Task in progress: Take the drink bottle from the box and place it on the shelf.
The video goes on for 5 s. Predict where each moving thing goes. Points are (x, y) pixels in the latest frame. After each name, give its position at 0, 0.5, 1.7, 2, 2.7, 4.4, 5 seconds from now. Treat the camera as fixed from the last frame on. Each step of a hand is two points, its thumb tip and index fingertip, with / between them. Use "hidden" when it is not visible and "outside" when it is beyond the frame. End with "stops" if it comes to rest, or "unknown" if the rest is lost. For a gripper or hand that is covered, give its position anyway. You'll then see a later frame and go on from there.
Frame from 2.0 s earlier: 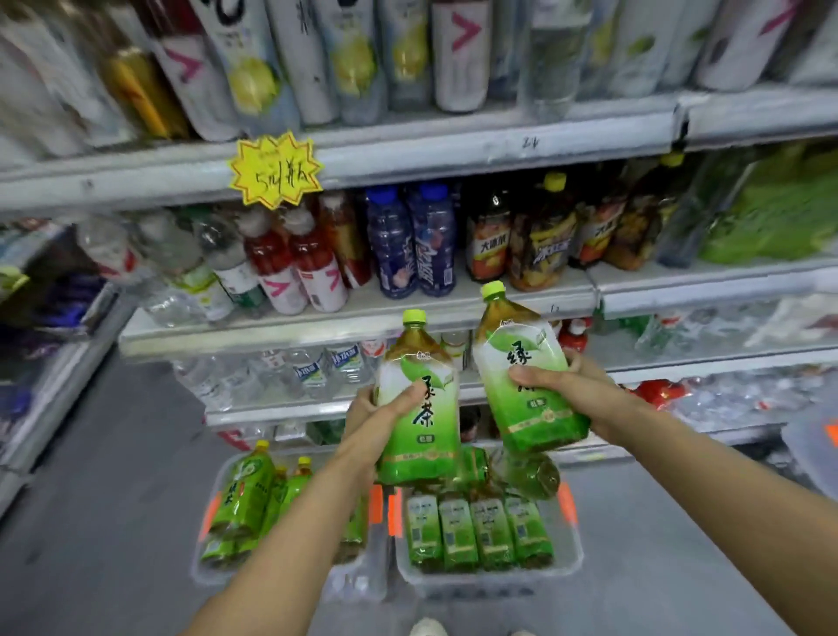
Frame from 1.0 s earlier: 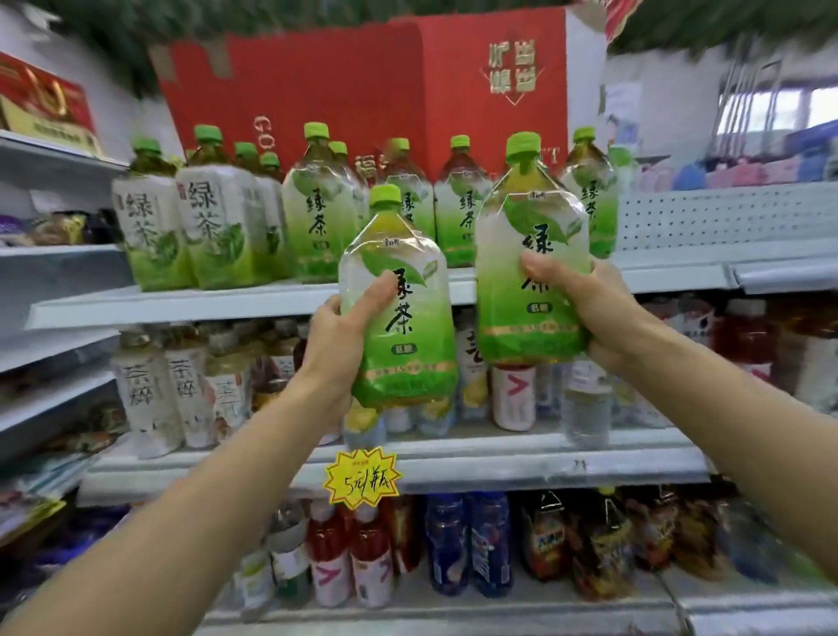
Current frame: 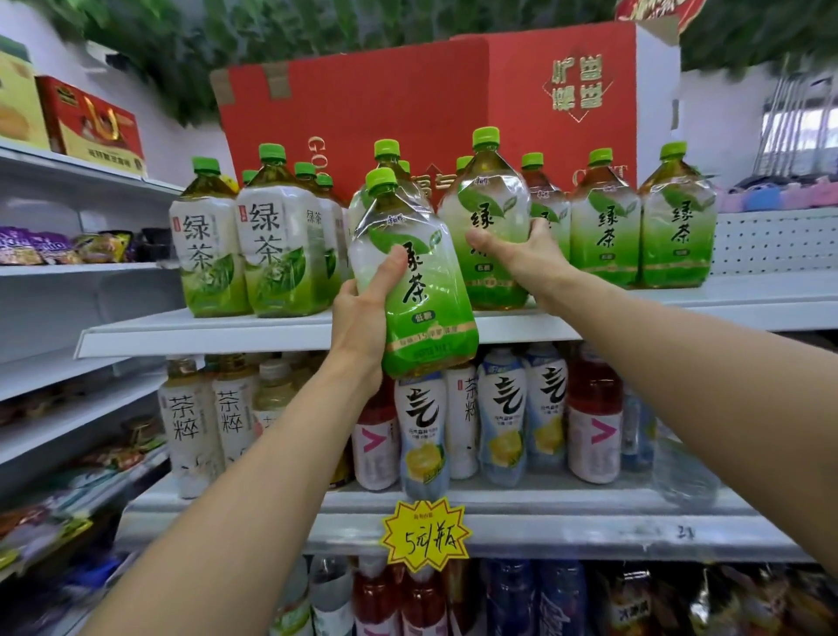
green tea bottle with green cap: (411, 282) (433, 294) (603, 220) (578, 223) stops
left hand: (409, 255)/(400, 269) (434, 269)/(418, 275) (541, 262)/(443, 216) (536, 261)/(445, 216) (558, 385)/(498, 315) unknown
right hand: (464, 225)/(521, 215) (438, 299)/(475, 264) (581, 239)/(628, 213) (560, 241)/(610, 216) (599, 365)/(619, 299) outside outside

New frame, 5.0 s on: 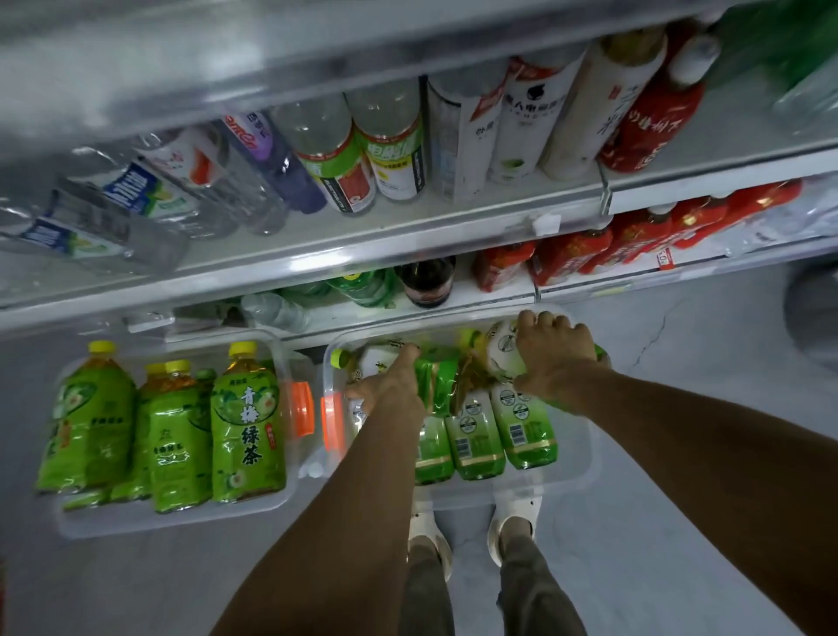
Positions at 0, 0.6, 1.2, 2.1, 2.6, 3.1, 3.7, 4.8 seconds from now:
green tea bottle with green cap: (530, 350) (588, 403) hidden hidden hidden hidden hidden hidden
green tea bottle with green cap: (399, 372) (339, 426) hidden hidden hidden hidden hidden hidden
left hand: (421, 338)/(387, 371) (319, 442)/(294, 369) unknown
right hand: (517, 387)/(533, 321) (550, 402)/(594, 319) unknown

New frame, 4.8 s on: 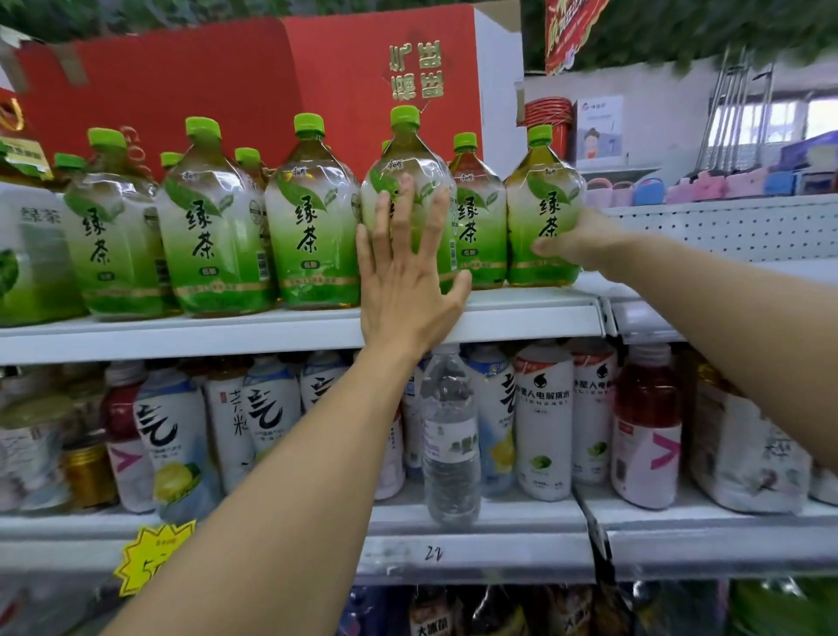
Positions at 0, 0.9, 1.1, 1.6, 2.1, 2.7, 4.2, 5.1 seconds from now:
green tea bottle with green cap: (543, 215) hidden hidden hidden hidden hidden (550, 189) (550, 189)
green tea bottle with green cap: hidden outside outside outside outside outside outside (520, 195)
green tea bottle with green cap: hidden outside outside outside outside outside outside (409, 286)
left hand: (466, 272)/(434, 186) outside outside outside outside outside outside/(274, 627) (427, 219)/(387, 234)
right hand: (528, 247)/(554, 233) outside outside outside outside outside outside (500, 181)/(546, 170)

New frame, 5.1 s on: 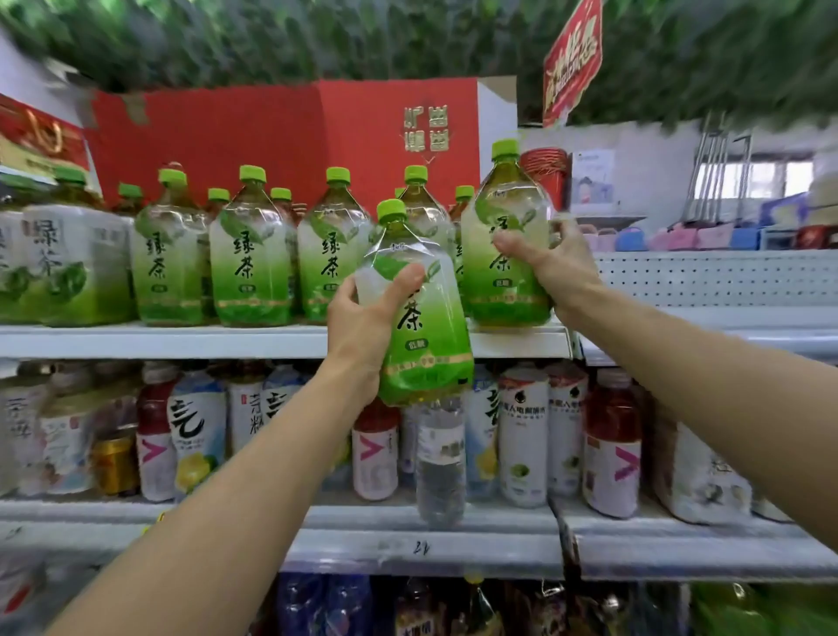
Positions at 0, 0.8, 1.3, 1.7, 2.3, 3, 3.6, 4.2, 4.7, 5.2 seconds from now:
green tea bottle with green cap: (414, 309) (431, 322) (593, 213) (578, 248) (571, 252) (579, 227) stops
left hand: (431, 260)/(398, 268) (455, 286)/(413, 286) (535, 235)/(467, 209) (531, 308)/(495, 223) (529, 306)/(489, 239) (461, 551)/(435, 497) outside outside outside outside
right hand: (489, 232)/(527, 223) (454, 318)/(483, 256) (573, 253)/(594, 220) (573, 260)/(575, 251) (558, 276)/(560, 269) (520, 559)/(525, 509) outside outside outside outside

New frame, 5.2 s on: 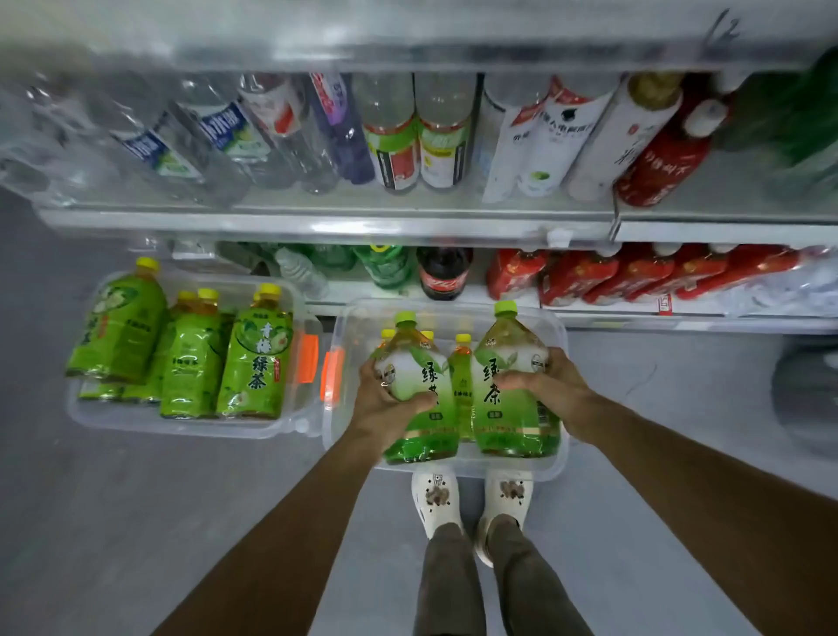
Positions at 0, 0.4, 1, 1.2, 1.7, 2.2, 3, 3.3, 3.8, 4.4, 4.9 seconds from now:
green tea bottle with green cap: (512, 386) (622, 316) hidden hidden hidden hidden hidden hidden hidden hidden hidden
green tea bottle with green cap: (415, 391) (409, 322) hidden hidden hidden hidden hidden hidden hidden hidden hidden
left hand: (434, 398)/(390, 362) (419, 346)/(384, 279) unknown
right hand: (491, 384)/(524, 359) (614, 320)/(586, 244) unknown

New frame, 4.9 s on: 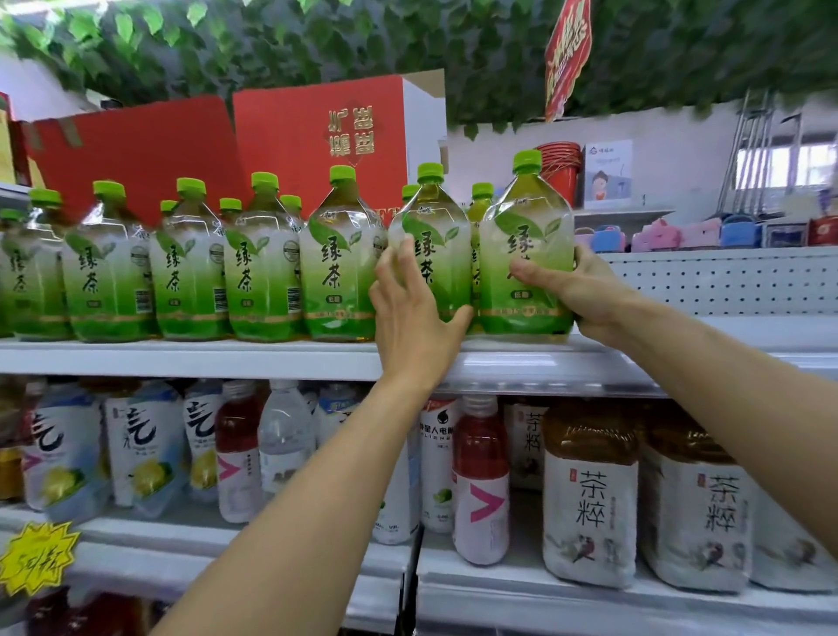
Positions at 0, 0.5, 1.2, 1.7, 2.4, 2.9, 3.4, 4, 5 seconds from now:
green tea bottle with green cap: (526, 252) (521, 255) (463, 358) hidden hidden hidden hidden hidden hidden
left hand: (469, 306)/(406, 234) (463, 307)/(399, 250) (292, 595)/(284, 525) outside outside outside outside outside outside
right hand: (507, 270)/(527, 251) (489, 277)/(519, 266) (349, 582)/(384, 519) outside outside outside outside outside outside

